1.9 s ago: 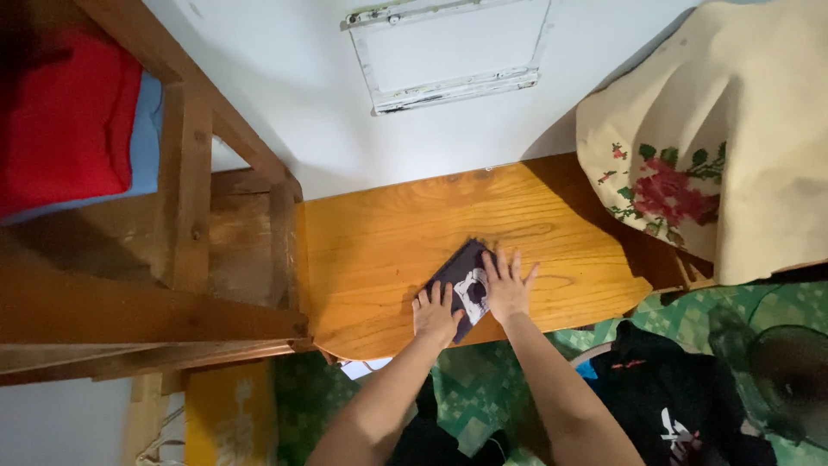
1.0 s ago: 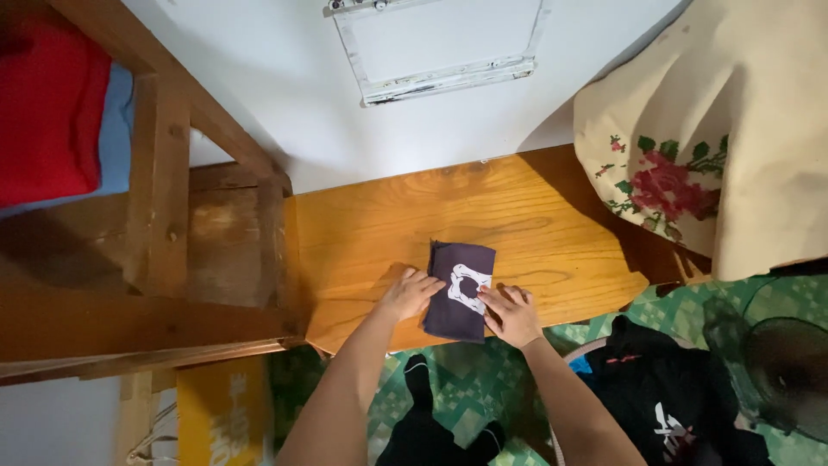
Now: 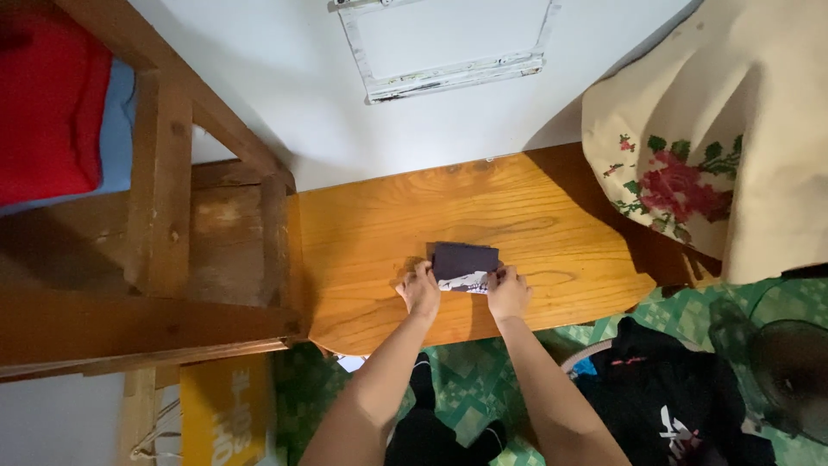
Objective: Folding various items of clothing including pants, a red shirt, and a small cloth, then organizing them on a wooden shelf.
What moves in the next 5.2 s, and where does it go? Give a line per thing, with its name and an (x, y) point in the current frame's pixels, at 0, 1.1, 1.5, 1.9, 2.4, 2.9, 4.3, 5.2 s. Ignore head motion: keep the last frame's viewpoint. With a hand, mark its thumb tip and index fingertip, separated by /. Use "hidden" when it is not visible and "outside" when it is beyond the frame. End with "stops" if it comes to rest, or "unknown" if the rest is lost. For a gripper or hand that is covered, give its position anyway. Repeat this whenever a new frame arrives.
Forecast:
dark purple cloth with white print: (464, 267) (464, 257) (468, 261) (466, 272) (458, 313) (439, 312) hidden hidden
left hand: (430, 271)/(430, 268) (465, 277)/(463, 247) (469, 266)/(457, 242) (462, 276)/(448, 254) (463, 310)/(433, 286) (427, 318)/(412, 288) unknown
right hand: (491, 272)/(499, 274) (476, 276)/(477, 241) (474, 265)/(489, 240) (471, 274)/(484, 251) (473, 310)/(473, 288) (458, 299)/(450, 288) unknown

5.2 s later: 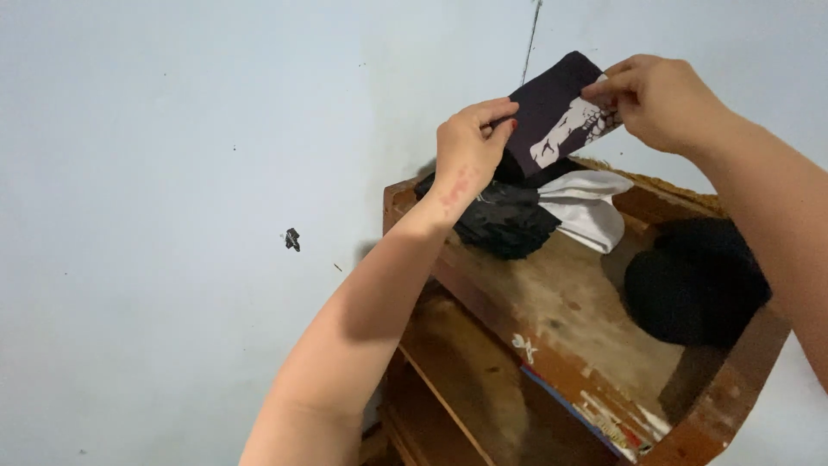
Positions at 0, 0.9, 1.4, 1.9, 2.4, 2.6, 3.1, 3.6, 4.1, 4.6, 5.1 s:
dark purple cloth with white print: (556, 116) (541, 150) stops
left hand: (508, 124)/(518, 108) (515, 167)/(514, 164) (527, 162)/(516, 144) (539, 141)/(511, 68) (562, 273)/(528, 175) (543, 335)/(503, 233) outside/(445, 355) outside outside outside outside
right hand: (627, 95)/(587, 95) (572, 157)/(555, 146) (559, 150)/(552, 143) (595, 127)/(613, 32) (593, 319)/(622, 174) (567, 412)/(613, 257) outside outside outside outside outside

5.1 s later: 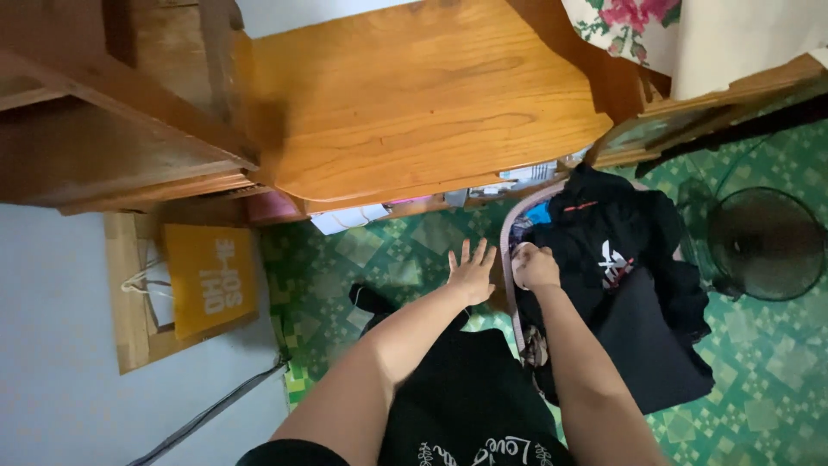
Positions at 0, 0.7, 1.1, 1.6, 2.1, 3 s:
rolled beige socks: (521, 263) (395, 203) (132, 196) outside hidden hidden
left hand: (495, 285)/(495, 247) (422, 227)/(391, 164) (218, 206)/(134, 134) outside unknown
right hand: (522, 263)/(519, 256) (417, 190)/(408, 168) (200, 186)/(178, 120) outside unknown

